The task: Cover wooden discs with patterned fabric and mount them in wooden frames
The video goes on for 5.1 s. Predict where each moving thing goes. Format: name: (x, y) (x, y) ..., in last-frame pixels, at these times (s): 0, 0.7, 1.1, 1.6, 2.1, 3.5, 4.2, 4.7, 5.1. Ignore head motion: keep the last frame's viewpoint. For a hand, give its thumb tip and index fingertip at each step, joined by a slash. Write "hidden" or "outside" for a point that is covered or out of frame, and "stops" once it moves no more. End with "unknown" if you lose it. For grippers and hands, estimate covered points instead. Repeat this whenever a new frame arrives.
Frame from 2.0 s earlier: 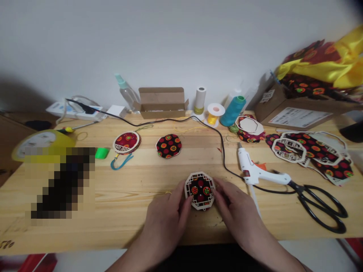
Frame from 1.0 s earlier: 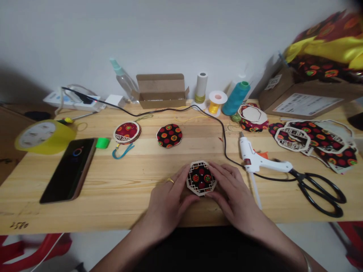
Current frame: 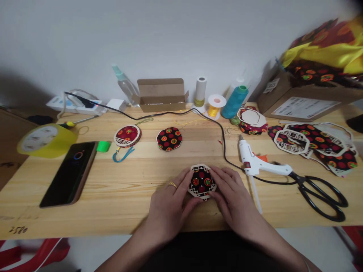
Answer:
white hot glue gun: (255, 163) (255, 163) (255, 163) (255, 163) (255, 163) (266, 159) stops
left hand: (198, 195)/(194, 171) (198, 196)/(195, 175) (199, 195)/(197, 176) (196, 195)/(199, 178) (199, 194)/(198, 177) (190, 194)/(188, 167) stops
right hand: (214, 189)/(207, 168) (214, 189)/(206, 171) (214, 190)/(208, 172) (214, 190)/(205, 173) (214, 189)/(206, 173) (279, 158)/(260, 145) (241, 126)/(240, 130) (231, 119)/(238, 122) (235, 118)/(238, 113)

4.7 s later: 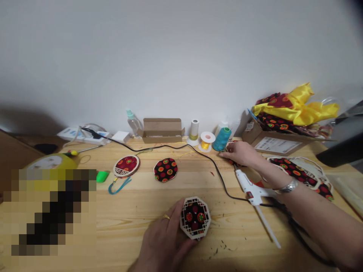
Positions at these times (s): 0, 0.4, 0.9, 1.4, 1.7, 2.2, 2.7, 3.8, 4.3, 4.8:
left hand: (185, 234)/(183, 200) (182, 234)/(182, 200) (180, 234)/(183, 199) (179, 234)/(183, 201) (181, 233)/(183, 201) (183, 233)/(183, 199) (187, 234)/(184, 201) (190, 236)/(184, 199) (193, 236)/(184, 200) (192, 233)/(185, 200)
right hand: (221, 153)/(228, 155) (226, 151)/(228, 147) unknown

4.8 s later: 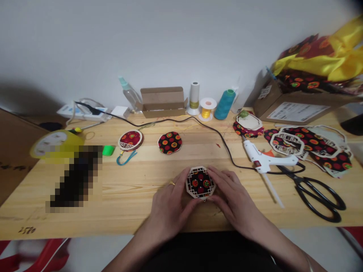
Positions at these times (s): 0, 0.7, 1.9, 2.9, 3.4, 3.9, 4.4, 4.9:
octagonal wooden lattice frame with patterned fabric: (201, 183) (201, 183) (200, 183) (197, 178) (201, 182) (187, 170) (182, 168) (179, 168)
disc covered in dark patterned fabric: hidden hidden hidden (207, 194) (205, 189) (203, 185) (199, 185) (202, 183)
left hand: (197, 195)/(189, 169) (196, 195)/(191, 169) (198, 197)/(191, 169) (194, 193)/(183, 166) (196, 197)/(187, 168) (185, 185)/(170, 163) (182, 184)/(166, 162) (179, 183)/(163, 162)
right hand: (212, 194)/(206, 168) (211, 192)/(205, 170) (210, 196)/(207, 171) (218, 189)/(218, 167) (229, 181)/(223, 167) (206, 199)/(211, 167) (198, 196)/(202, 166) (202, 196)/(208, 163)

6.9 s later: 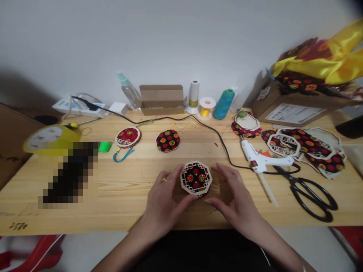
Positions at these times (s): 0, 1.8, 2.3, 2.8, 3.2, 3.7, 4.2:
octagonal wooden lattice frame with patterned fabric: (196, 178) (177, 164) (191, 174) (179, 168) (184, 170) (195, 177) (200, 146)
left hand: (193, 193)/(184, 164) (166, 175)/(173, 174) (185, 187)/(175, 162) (177, 183)/(162, 159) (183, 184)/(165, 159) (192, 195)/(178, 163) (192, 192)/(178, 164)

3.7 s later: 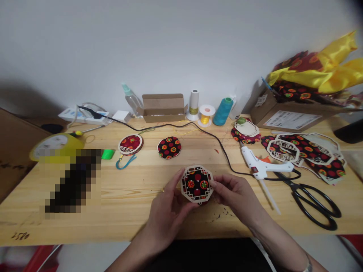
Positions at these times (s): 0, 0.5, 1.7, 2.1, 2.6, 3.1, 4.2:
octagonal wooden lattice frame with patterned fabric: (197, 184) (201, 152) stops
disc covered in dark patterned fabric: (200, 190) (198, 189) (198, 188) (202, 186) (216, 175) (204, 188) (202, 197)
left hand: (194, 203)/(180, 170) (194, 200)/(180, 171) (182, 192)/(182, 172) (179, 189)/(179, 172) (178, 189)/(179, 172) (186, 183)/(200, 185) (192, 199)/(197, 184)
right hand: (208, 180)/(206, 186) (207, 153)/(206, 159) (199, 202)/(199, 171) (201, 201)/(206, 168) (227, 182)/(218, 162) (206, 205)/(210, 168) (214, 191)/(209, 191)

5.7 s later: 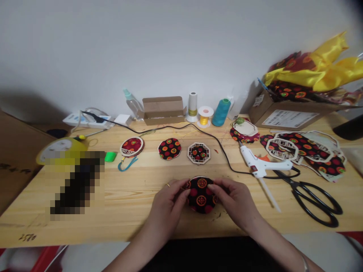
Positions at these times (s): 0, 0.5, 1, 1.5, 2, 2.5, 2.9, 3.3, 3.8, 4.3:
left hand: (188, 190)/(193, 181) (188, 189)/(194, 185) (189, 189)/(194, 186) (195, 208)/(189, 175) (195, 213)/(193, 178) (194, 211)/(194, 178) (190, 206)/(196, 183) (190, 202)/(197, 200) (194, 200)/(198, 199) (195, 198)/(198, 198)
right hand: (209, 184)/(204, 187) (210, 186)/(203, 184) (210, 185)/(206, 182) (209, 203)/(206, 177) (208, 217)/(202, 182) (209, 213)/(202, 182) (211, 213)/(200, 183) (205, 204)/(198, 182) (207, 202)/(198, 184) (282, 164)/(271, 163)

